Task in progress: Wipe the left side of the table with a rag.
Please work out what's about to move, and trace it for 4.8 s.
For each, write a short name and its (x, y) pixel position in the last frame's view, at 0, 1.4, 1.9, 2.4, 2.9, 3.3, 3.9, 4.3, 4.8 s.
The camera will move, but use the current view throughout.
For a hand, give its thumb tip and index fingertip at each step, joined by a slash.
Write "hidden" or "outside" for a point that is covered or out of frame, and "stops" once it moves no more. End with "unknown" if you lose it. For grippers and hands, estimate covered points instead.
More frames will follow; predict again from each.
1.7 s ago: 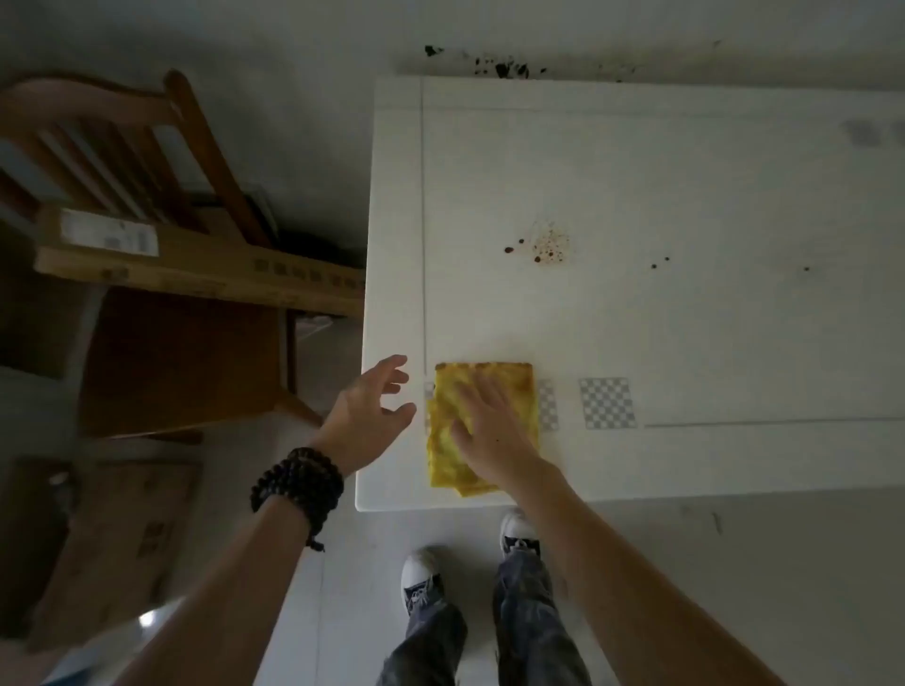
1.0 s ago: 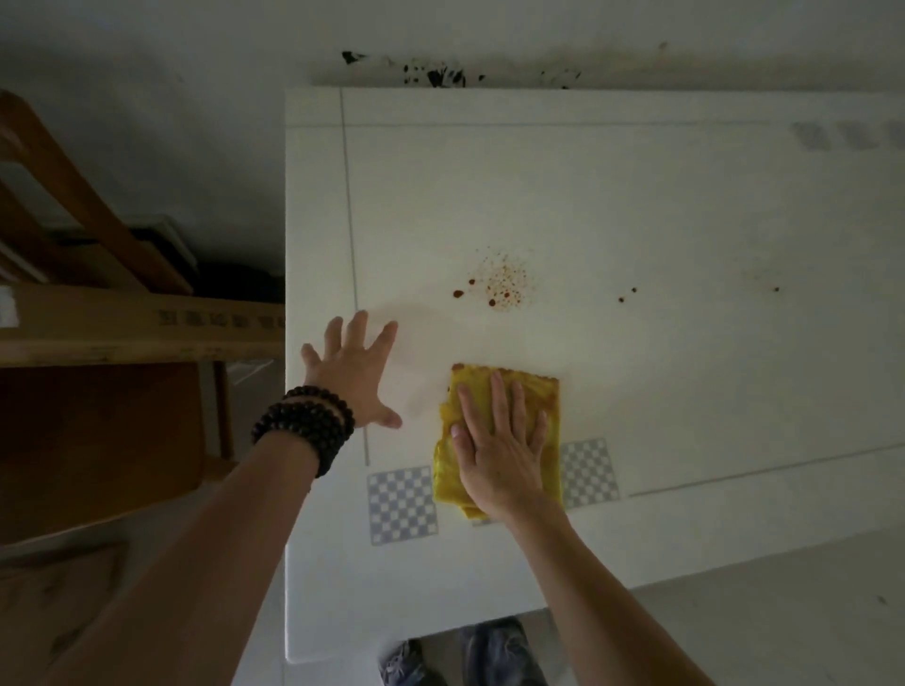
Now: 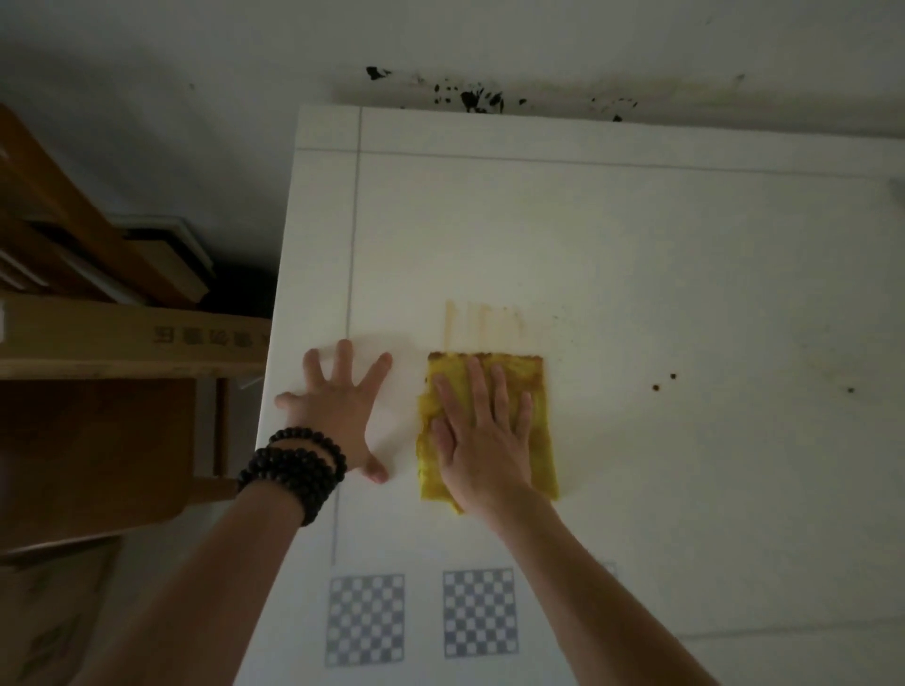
yellow folded rag: (486, 429) (532, 407) (558, 319) (533, 345) (476, 313) (452, 318) (458, 315) (461, 293) (536, 306)
left hand: (386, 480)/(383, 350) (425, 452)/(414, 332) (470, 443)/(468, 330) (467, 433)/(461, 323) (398, 376)/(361, 267) (395, 374)/(354, 271) (396, 374)/(359, 270) (397, 375)/(361, 272) (449, 292)/(428, 189)
right hand: (441, 413)/(447, 366) (487, 394)/(491, 351) (516, 302)/(524, 267) (488, 331)/(490, 293) (429, 303)/(430, 267) (401, 313)/(401, 278) (412, 309)/(413, 272) (415, 282)/(419, 249) (492, 289)/(499, 255)

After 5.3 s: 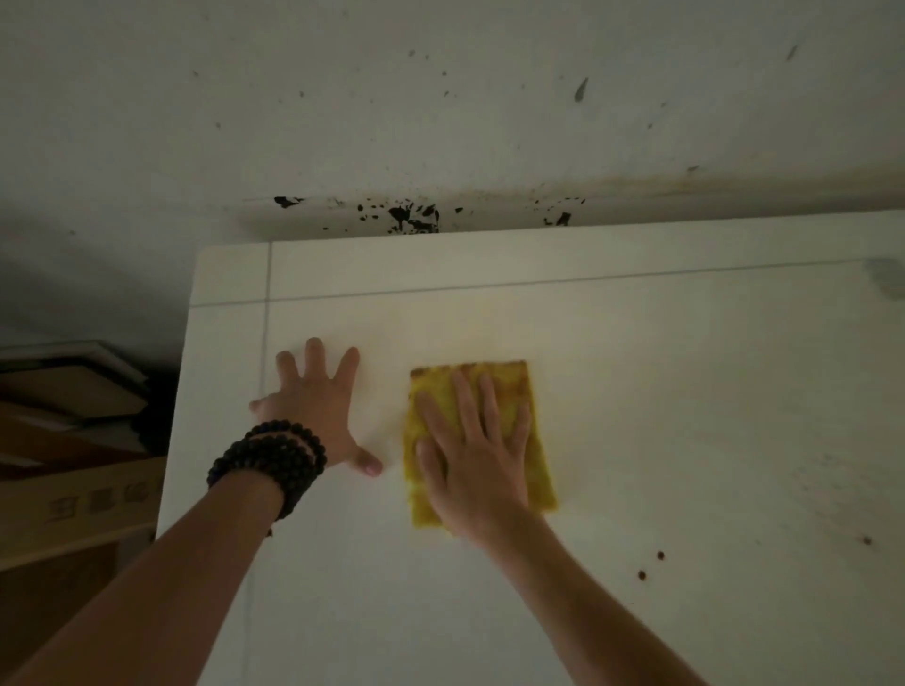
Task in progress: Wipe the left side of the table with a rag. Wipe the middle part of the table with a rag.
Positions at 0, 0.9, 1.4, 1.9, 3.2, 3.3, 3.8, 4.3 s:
yellow folded rag: (478, 444) (439, 353) (399, 362) (416, 470) outside outside outside outside
left hand: (381, 474)/(350, 348) (382, 468)/(346, 343) (319, 470)/(296, 348) (320, 462)/(296, 372) (249, 684)/(279, 589) outside/(249, 607) outside/(194, 649) outside/(206, 644)
right hand: (421, 440)/(421, 394) (388, 348)/(391, 308) (343, 361)/(343, 320) (357, 474)/(358, 422) outside outside outside outside/(280, 685)

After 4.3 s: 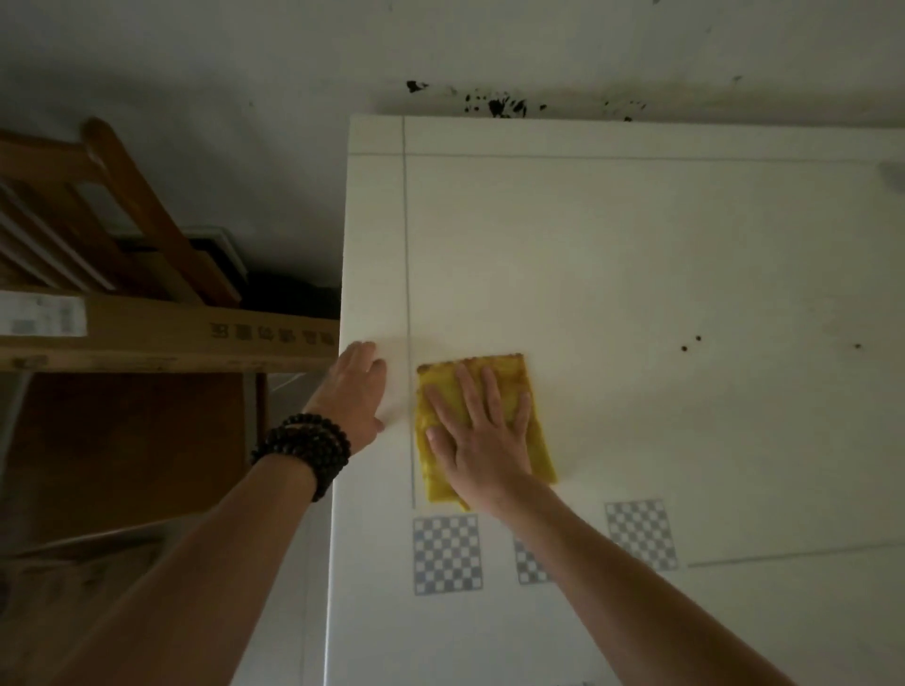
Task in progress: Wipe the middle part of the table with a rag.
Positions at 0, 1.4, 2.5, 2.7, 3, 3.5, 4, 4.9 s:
yellow folded rag: (482, 429) (703, 375) (704, 353) (730, 404) (764, 426) (812, 359) (817, 359) (791, 294)
left hand: (388, 417)/(381, 355) (611, 388)/(633, 294) (607, 388)/(631, 295) (609, 389)/(632, 293) (669, 393)/(700, 302) (721, 359)/(757, 273) (720, 358)/(754, 275) (718, 328)/(720, 253)
right hand: (431, 423)/(435, 378) (662, 355)/(659, 326) (666, 326)/(677, 297) (692, 374)/(706, 345) (726, 393)/(746, 365) (777, 329)/(790, 307) (782, 331)/(787, 306) (753, 279)/(748, 252)

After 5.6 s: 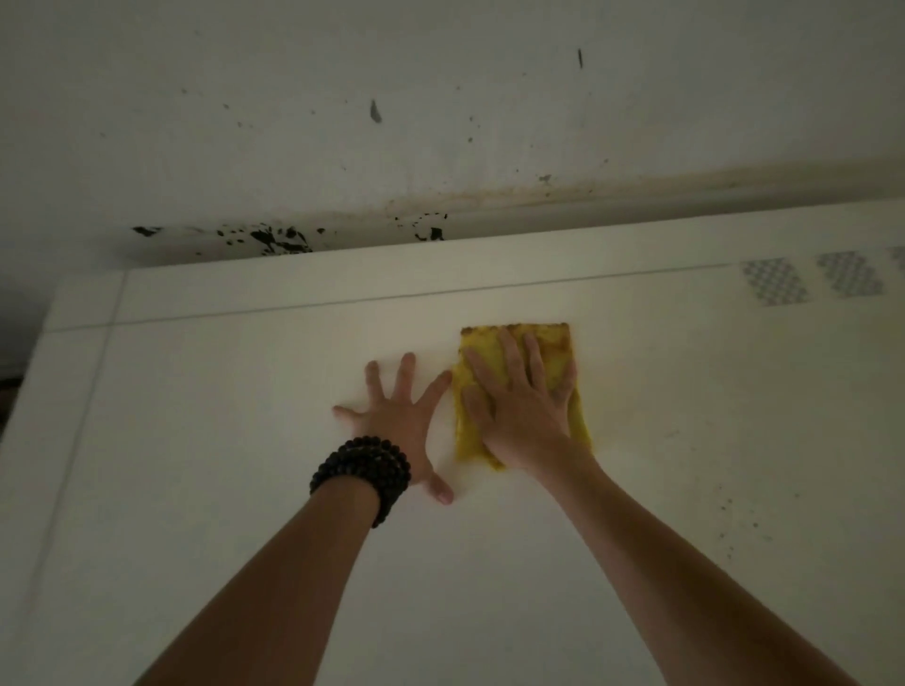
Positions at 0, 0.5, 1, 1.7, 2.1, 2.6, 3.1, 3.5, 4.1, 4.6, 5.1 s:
yellow folded rag: (520, 395) (518, 390) (662, 622) (729, 515) (694, 511) (708, 621) (747, 487) (658, 513) (631, 470) (626, 446) (661, 441)
left hand: (451, 501)/(447, 372) (450, 500)/(446, 370) (554, 571)/(582, 424) (588, 607)/(607, 450) (592, 607)/(612, 449) (589, 610)/(609, 452) (587, 602)/(607, 448) (556, 509)/(533, 377) (549, 492)/(525, 362) (549, 494)/(527, 363) (556, 488)/(526, 362)
right hand: (469, 385)/(472, 346) (470, 373)/(479, 335) (606, 586)/(621, 532) (678, 484)/(692, 441) (645, 481)/(655, 435) (648, 585)/(666, 529) (692, 457)/(706, 415) (598, 496)/(601, 442) (578, 458)/(581, 408) (574, 433)/(576, 386) (611, 424)/(616, 379)

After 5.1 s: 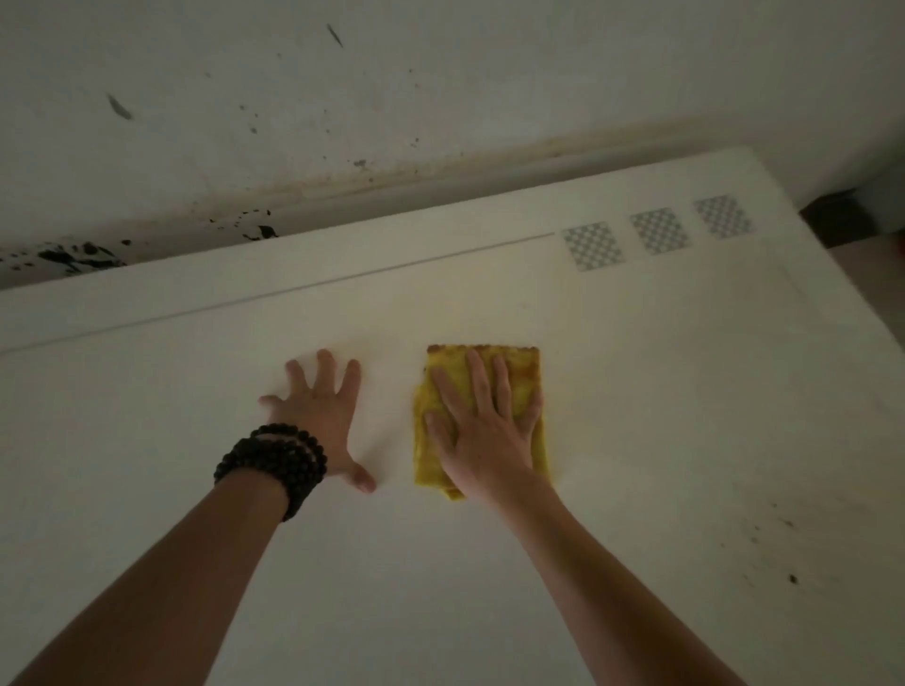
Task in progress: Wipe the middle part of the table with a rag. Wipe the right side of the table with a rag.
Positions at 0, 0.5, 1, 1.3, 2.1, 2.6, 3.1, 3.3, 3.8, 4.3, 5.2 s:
yellow folded rag: (481, 419) (537, 339) (532, 364) (539, 360) (613, 324) (624, 318) (627, 525) (619, 653) outside (750, 476) (743, 463)
left hand: (379, 483)/(350, 358) (458, 437)/(454, 313) (460, 436)/(455, 313) (457, 436)/(454, 313) (535, 438)/(548, 314) (534, 432)/(549, 309) (535, 448)/(559, 381) (531, 538)/(556, 462) (582, 650)/(634, 512) (638, 545)/(682, 420) (636, 545)/(675, 416)
right hand: (430, 410)/(439, 364) (491, 324)/(498, 288) (485, 351)/(491, 311) (494, 347)/(502, 308) (572, 309)/(580, 278) (584, 298)/(591, 267) (575, 502)/(586, 452) (562, 619)/(579, 557) (650, 640)/(678, 589) (712, 442)/(728, 406) (704, 432)/(717, 395)

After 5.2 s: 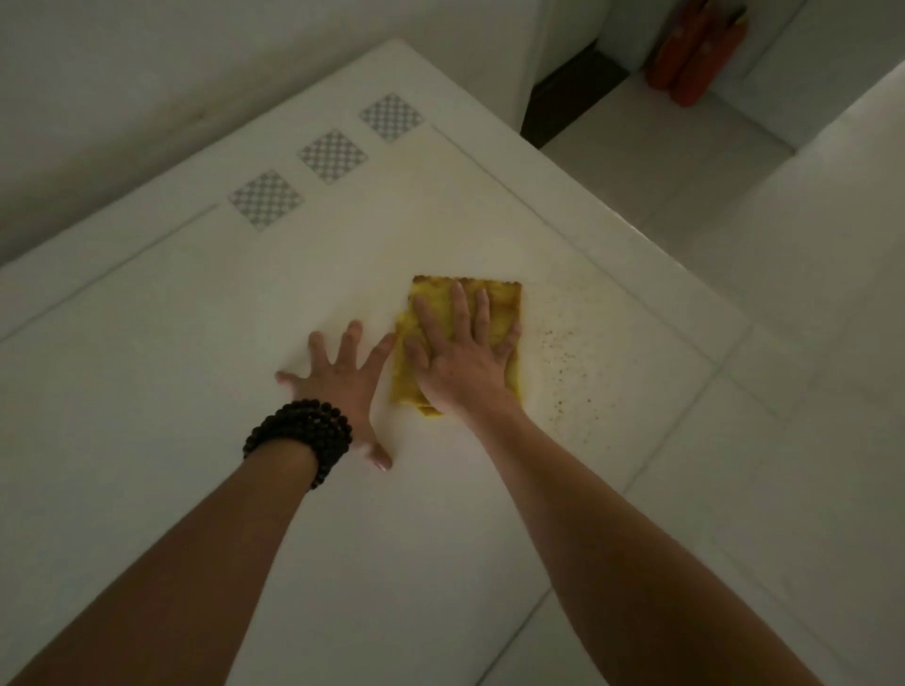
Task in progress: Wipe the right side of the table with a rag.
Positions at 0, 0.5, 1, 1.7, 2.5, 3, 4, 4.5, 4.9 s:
yellow folded rag: (461, 344) (542, 507) (565, 356) (545, 457) (604, 461) (613, 319) (515, 232) (496, 250) (588, 306)
left hand: (391, 466)/(389, 332) (443, 493)/(466, 359) (452, 478)/(464, 346) (448, 482)/(461, 348) (514, 473)/(509, 331) (490, 407)/(447, 288) (465, 351)/(431, 244) (464, 349)/(429, 242) (521, 345)/(524, 233)
right hand: (411, 335)/(421, 294) (492, 487)/(508, 436) (518, 343)/(527, 304) (492, 448)/(500, 398) (555, 446)/(564, 397) (572, 306)/(578, 270) (469, 229)/(468, 194) (451, 240)/(451, 208) (537, 301)/(552, 256)

